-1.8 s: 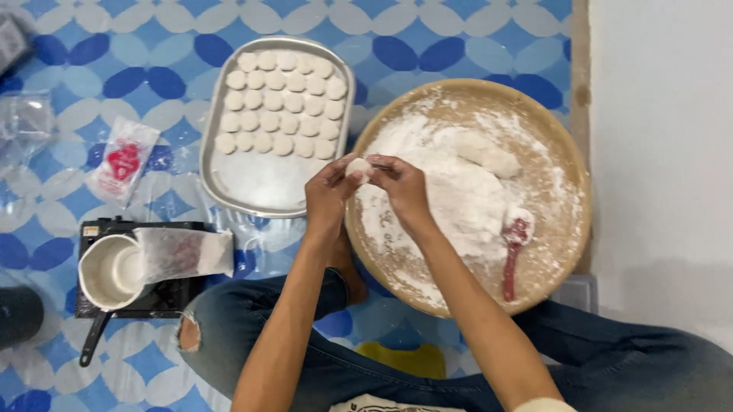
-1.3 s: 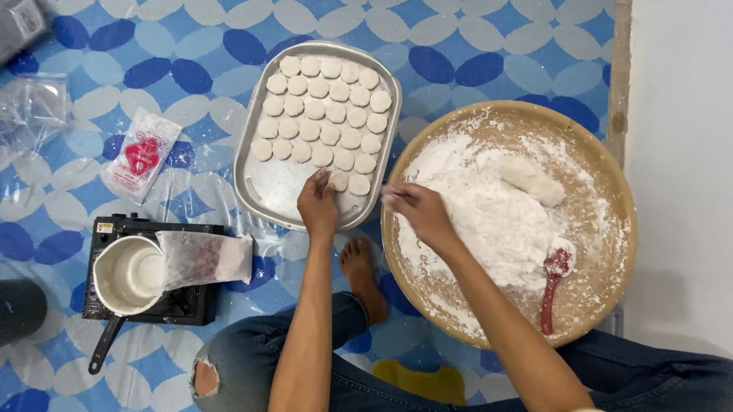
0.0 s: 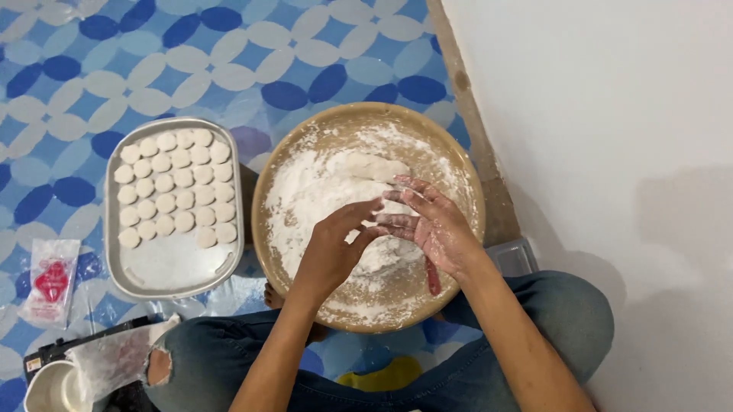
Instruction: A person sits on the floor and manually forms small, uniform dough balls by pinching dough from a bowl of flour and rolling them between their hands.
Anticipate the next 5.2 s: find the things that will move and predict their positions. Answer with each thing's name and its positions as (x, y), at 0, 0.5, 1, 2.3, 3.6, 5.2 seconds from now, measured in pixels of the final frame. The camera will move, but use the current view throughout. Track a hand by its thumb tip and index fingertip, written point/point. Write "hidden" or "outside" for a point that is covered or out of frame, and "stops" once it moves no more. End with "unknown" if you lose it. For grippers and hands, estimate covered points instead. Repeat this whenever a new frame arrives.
left hand: (381, 231)/(383, 202) (384, 226)/(385, 223) (371, 230)/(370, 227) (369, 189)/(373, 191) (374, 198)/(382, 203) (342, 189)/(368, 170)
right hand: (404, 192)/(397, 178) (425, 185)/(399, 185) (417, 193)/(390, 185) (405, 179)/(390, 172) (331, 235)/(353, 183) (383, 164)/(368, 182)

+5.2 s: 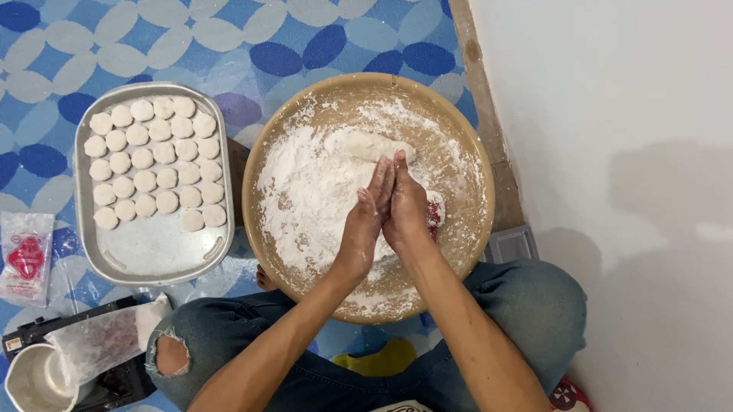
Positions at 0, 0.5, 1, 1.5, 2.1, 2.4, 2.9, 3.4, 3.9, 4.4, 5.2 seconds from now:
left hand: (350, 182)/(377, 158) (346, 190)/(365, 155) (300, 179)/(335, 140) (387, 237)/(368, 159) (408, 278)/(377, 179) (420, 288)/(379, 188) (349, 219)/(344, 154) (340, 221)/(346, 145) (277, 173)/(318, 131) (297, 174)/(313, 153) (363, 170)/(370, 180)
right hand: (395, 152)/(375, 170) (386, 174)/(382, 171) (367, 175)/(368, 163) (380, 172)/(384, 187) (384, 179)/(379, 178) (374, 194)/(368, 193) (375, 187)/(368, 175) (375, 180)/(372, 191) (325, 252)/(333, 204) (333, 226)/(339, 192) (374, 207)/(367, 169)

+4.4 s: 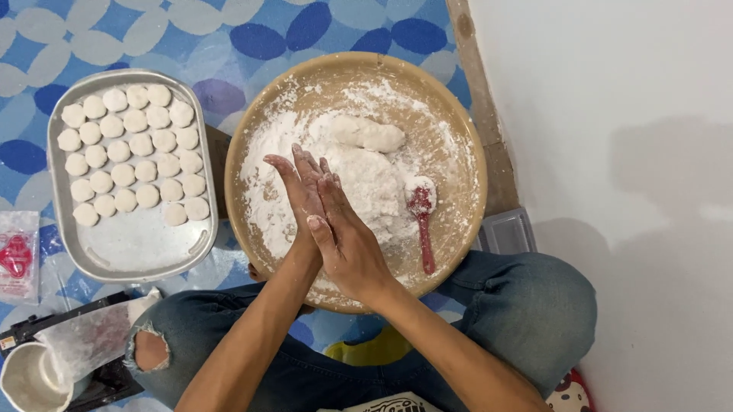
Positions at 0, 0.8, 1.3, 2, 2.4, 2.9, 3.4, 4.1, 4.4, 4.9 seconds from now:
left hand: (276, 166)/(295, 143) (345, 160)/(353, 170) (356, 179)/(361, 181) (355, 181)/(358, 194) (350, 165)/(350, 173) (336, 161)/(351, 172) (353, 178)/(357, 180) (384, 124)/(389, 118) (331, 101)/(348, 99) (327, 144)/(360, 120)
right hand: (311, 220)/(319, 183) (355, 199)/(350, 159) (339, 216)/(353, 188) (334, 218)/(356, 180) (354, 188)/(355, 154) (377, 177)/(338, 157) (393, 173)/(389, 197) (388, 110)/(378, 125) (360, 131)/(368, 132) (408, 101)/(396, 91)

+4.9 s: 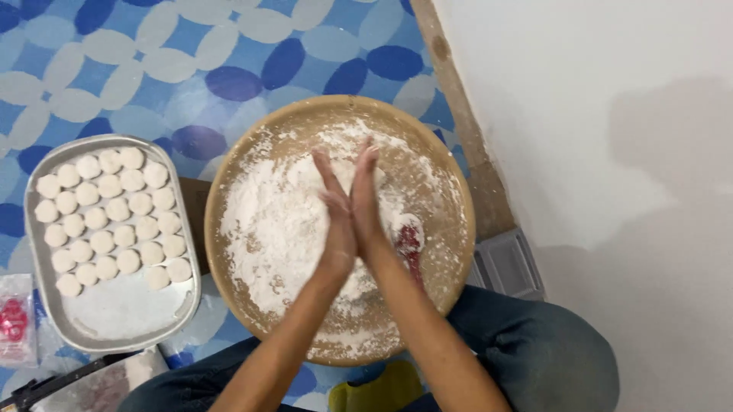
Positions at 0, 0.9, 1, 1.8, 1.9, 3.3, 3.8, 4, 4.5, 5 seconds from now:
left hand: (305, 190)/(337, 160) (318, 160)/(320, 116) (314, 164)/(320, 122) (259, 174)/(309, 141) (252, 170)/(304, 135) (361, 191)/(360, 161) (351, 190)/(360, 168) (350, 166)/(355, 151) (355, 193)/(353, 157) (364, 187)/(363, 143)
right hand: (375, 156)/(367, 136) (383, 139)/(394, 101) (383, 144)/(394, 106) (332, 167)/(375, 117) (316, 182)/(366, 127) (401, 182)/(400, 179) (384, 189)/(385, 177) (376, 195)/(377, 163) (362, 195)/(367, 167) (361, 188)/(367, 158)

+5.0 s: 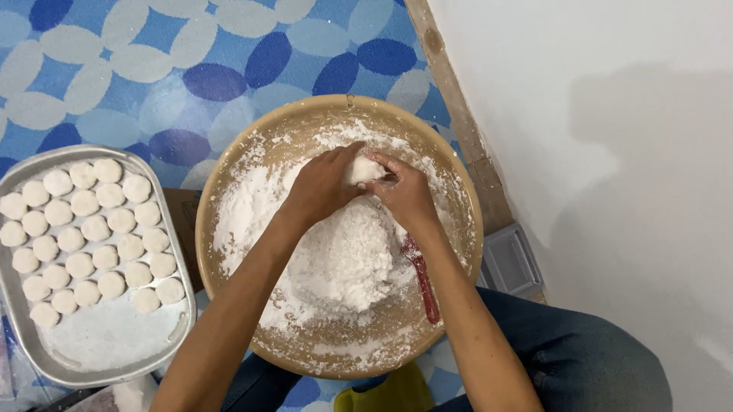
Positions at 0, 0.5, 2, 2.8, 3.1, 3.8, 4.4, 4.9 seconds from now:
long lump of dough: (360, 171) (356, 173) (353, 177) (380, 170) hidden hidden hidden hidden
small white dough ball: hidden hidden (369, 180) (436, 206) (397, 231) hidden hidden hidden
left hand: (367, 194)/(365, 149) (367, 188)/(356, 161) (365, 188)/(370, 160) (397, 186)/(369, 132) (338, 157)/(443, 143) (240, 351)/(338, 250) (211, 322)/(313, 237) (244, 293)/(337, 229)
right hand: (366, 196)/(370, 164) (355, 187)/(367, 165) (353, 192)/(359, 166) (447, 229)/(464, 152) (376, 256)/(426, 171) outside/(296, 319) outside/(299, 273) (296, 387)/(285, 331)

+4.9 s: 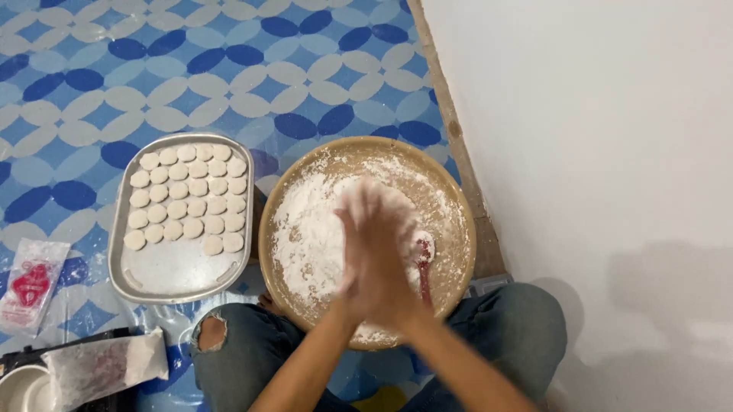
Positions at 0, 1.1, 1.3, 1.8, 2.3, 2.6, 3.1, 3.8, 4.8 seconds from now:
small white dough ball: hidden (377, 246) (361, 239) (378, 226) hidden hidden hidden hidden hidden
left hand: (309, 215)/(375, 192) (339, 209)/(379, 207) (316, 211)/(354, 206) (324, 201)/(376, 184) (313, 206)/(377, 179) (318, 212)/(392, 194) (302, 218)/(371, 190) (330, 214)/(387, 212) (359, 228)/(358, 218)
right hand: (343, 244)/(354, 191) (347, 258)/(372, 192) (349, 268)/(383, 203) (363, 224)/(389, 186) (353, 254)/(365, 202) (373, 232)/(361, 174) (327, 275)/(346, 186) (355, 244)/(377, 186) (384, 245)/(386, 222)

